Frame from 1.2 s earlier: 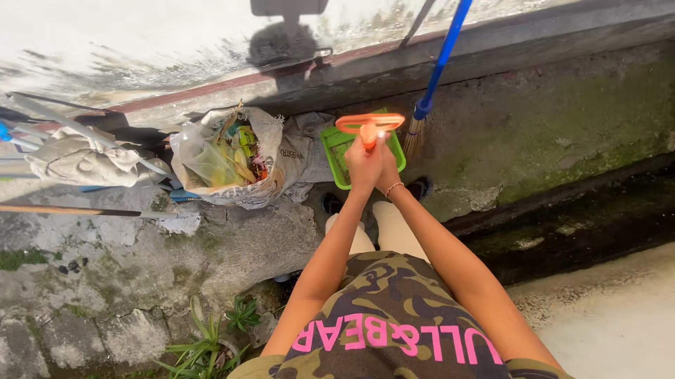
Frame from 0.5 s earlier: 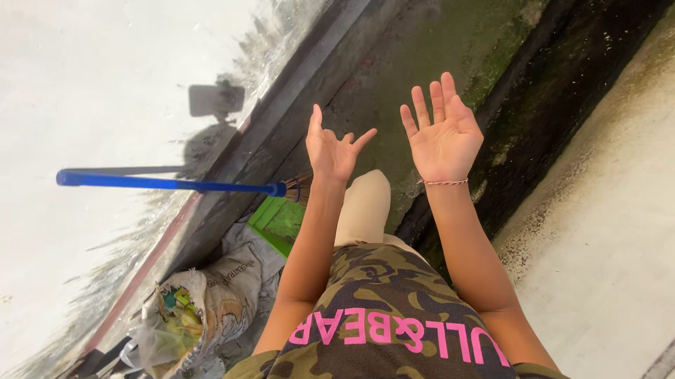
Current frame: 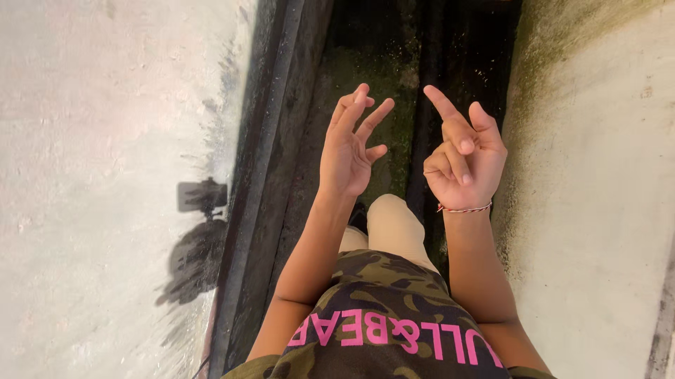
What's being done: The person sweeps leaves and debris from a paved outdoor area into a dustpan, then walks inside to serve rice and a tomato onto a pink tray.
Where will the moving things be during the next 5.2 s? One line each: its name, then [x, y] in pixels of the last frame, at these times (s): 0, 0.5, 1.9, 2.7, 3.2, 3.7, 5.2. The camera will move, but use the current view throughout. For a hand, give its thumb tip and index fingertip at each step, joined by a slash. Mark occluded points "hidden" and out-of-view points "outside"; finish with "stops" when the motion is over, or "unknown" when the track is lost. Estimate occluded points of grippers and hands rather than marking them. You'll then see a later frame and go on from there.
left hand: [357, 101]/[357, 95] outside outside outside outside outside outside
right hand: [481, 107]/[442, 97] outside outside outside outside outside outside

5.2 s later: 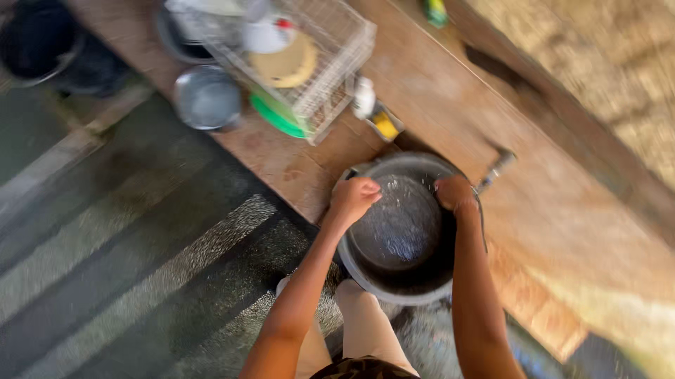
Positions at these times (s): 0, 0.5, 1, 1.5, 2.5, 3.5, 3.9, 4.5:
left hand: [380, 195]/[377, 190] outside outside outside outside outside outside outside
right hand: [435, 186]/[436, 187] [39, 292]/[34, 290] outside outside outside outside outside unknown

